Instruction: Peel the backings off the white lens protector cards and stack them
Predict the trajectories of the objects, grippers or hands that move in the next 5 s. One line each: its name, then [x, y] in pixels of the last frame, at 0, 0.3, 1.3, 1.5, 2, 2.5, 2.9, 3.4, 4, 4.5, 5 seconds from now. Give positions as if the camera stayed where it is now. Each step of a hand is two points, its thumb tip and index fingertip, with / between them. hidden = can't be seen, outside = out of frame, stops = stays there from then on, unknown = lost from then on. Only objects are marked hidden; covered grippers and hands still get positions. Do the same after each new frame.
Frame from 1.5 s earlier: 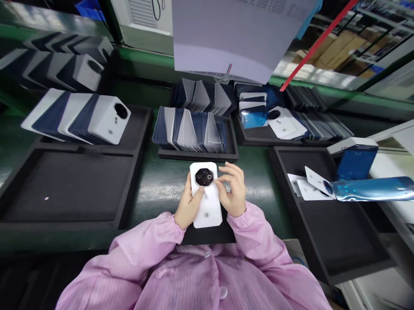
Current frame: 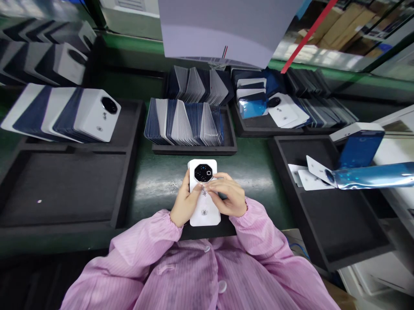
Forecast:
white phone back cover: [204, 193] [204, 193] [205, 193] [205, 193] [206, 193] [207, 194] [252, 173] [227, 189] [227, 185] [226, 180] [226, 180]
left hand: [203, 181]/[200, 169] [203, 181]/[198, 166] [202, 182]/[195, 167] [202, 182]/[197, 168] [203, 183]/[195, 167] [205, 184]/[196, 168] [202, 184]/[195, 169] [203, 185]/[193, 168] [202, 183]/[191, 166] stops
right hand: [210, 191]/[207, 190] [209, 192]/[207, 192] [210, 192]/[207, 192] [211, 193]/[207, 193] [212, 194]/[207, 196] [207, 188]/[226, 158] [263, 166]/[280, 154] [228, 169]/[232, 161] [210, 179]/[208, 183] [209, 198]/[214, 195] [207, 201]/[202, 202]

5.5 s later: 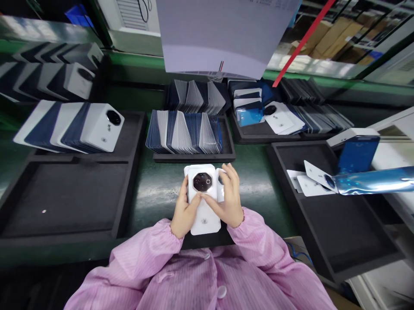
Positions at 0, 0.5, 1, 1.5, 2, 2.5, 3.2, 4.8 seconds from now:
white phone back cover: [204, 200] [250, 177] [224, 190] [224, 190] [224, 190] [224, 190] [224, 190] hidden
white phone back cover: hidden [204, 201] [204, 201] [203, 200] [202, 198] [202, 199] [203, 199] [227, 208]
right hand: [205, 193]/[217, 171] [259, 170]/[275, 159] [220, 181]/[222, 176] [208, 189]/[207, 193] [209, 205]/[203, 207] [207, 206]/[202, 207] [208, 201]/[204, 195] unknown

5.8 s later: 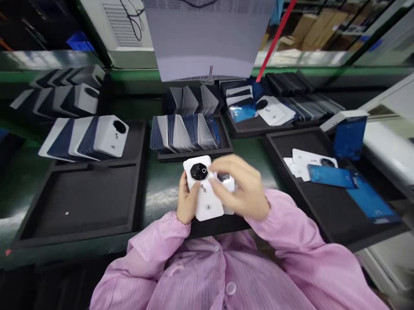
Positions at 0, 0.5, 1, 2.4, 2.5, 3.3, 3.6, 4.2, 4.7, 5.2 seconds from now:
white phone back cover: [204, 189] [203, 186] [203, 186] [202, 185] [203, 185] [235, 170] [224, 186] [222, 174] stops
right hand: [214, 181]/[210, 178] [202, 169]/[205, 163] [205, 172]/[205, 174] [208, 187]/[202, 184] [206, 184]/[205, 169] [238, 161]/[249, 147] [219, 169]/[222, 157] [209, 170]/[210, 172] [207, 191]/[201, 191] [208, 190]/[201, 188]

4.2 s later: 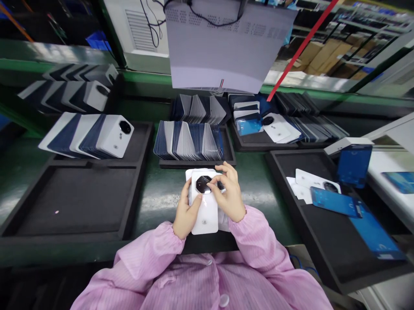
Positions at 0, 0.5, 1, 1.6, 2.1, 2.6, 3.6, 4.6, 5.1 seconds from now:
white phone back cover: [204, 201] [202, 199] [203, 198] [204, 199] [207, 203] [239, 188] [227, 187] stops
right hand: [211, 184]/[212, 186] [207, 206]/[202, 206] [208, 205]/[202, 204] [209, 198]/[204, 190] [210, 190]/[216, 170] [247, 175]/[254, 166] [209, 197]/[207, 201] [208, 203]/[210, 197] [209, 192]/[218, 170]

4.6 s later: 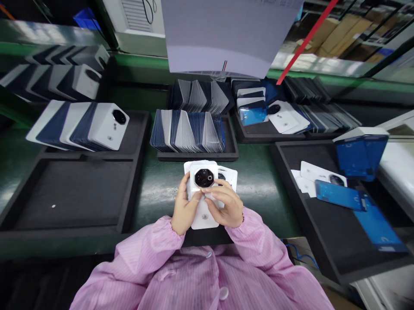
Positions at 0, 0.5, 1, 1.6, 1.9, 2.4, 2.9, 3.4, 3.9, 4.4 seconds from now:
white phone back cover: [204, 195] [207, 197] [251, 181] [224, 207] [224, 207] [224, 207] [224, 207] [224, 207] [224, 207] hidden
white phone back cover: hidden hidden [204, 197] [205, 197] [205, 197] [204, 196] [205, 195] [205, 196] [250, 179] [227, 197]
right hand: [209, 198]/[211, 193] [210, 186]/[220, 163] [257, 168]/[269, 158] [217, 177]/[219, 173] [215, 180]/[215, 182] [209, 199]/[205, 199] [210, 199]/[206, 198] [210, 190]/[215, 172] [261, 168]/[275, 160] [227, 175]/[230, 169]

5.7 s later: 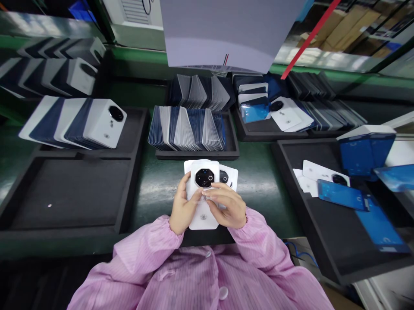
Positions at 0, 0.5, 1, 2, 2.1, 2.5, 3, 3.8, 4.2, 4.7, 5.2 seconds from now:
white phone back cover: [204, 195] [205, 196] [213, 201] [226, 204] [226, 204] [226, 204] [226, 204] [226, 204] [226, 204] [226, 204] hidden
white phone back cover: hidden hidden hidden [205, 199] [206, 199] [207, 200] [205, 198] [205, 198] [207, 198] [233, 187] [226, 200]
left hand: [201, 187]/[192, 172] [202, 187]/[192, 172] [208, 191]/[200, 175] [204, 189]/[194, 173] [205, 190]/[194, 174] [207, 192]/[197, 175] [204, 189]/[197, 172] [203, 189]/[196, 171] [205, 190]/[195, 173] [198, 185]/[190, 171] [203, 190]/[195, 174]
right hand: [210, 200]/[209, 198] [212, 196]/[212, 192] [219, 182]/[225, 168] [221, 179]/[225, 174] [215, 181]/[219, 176] [217, 184]/[216, 186] [211, 201]/[205, 201] [211, 201]/[204, 201] [209, 188]/[221, 163] [236, 173]/[250, 157] [219, 182]/[223, 177]

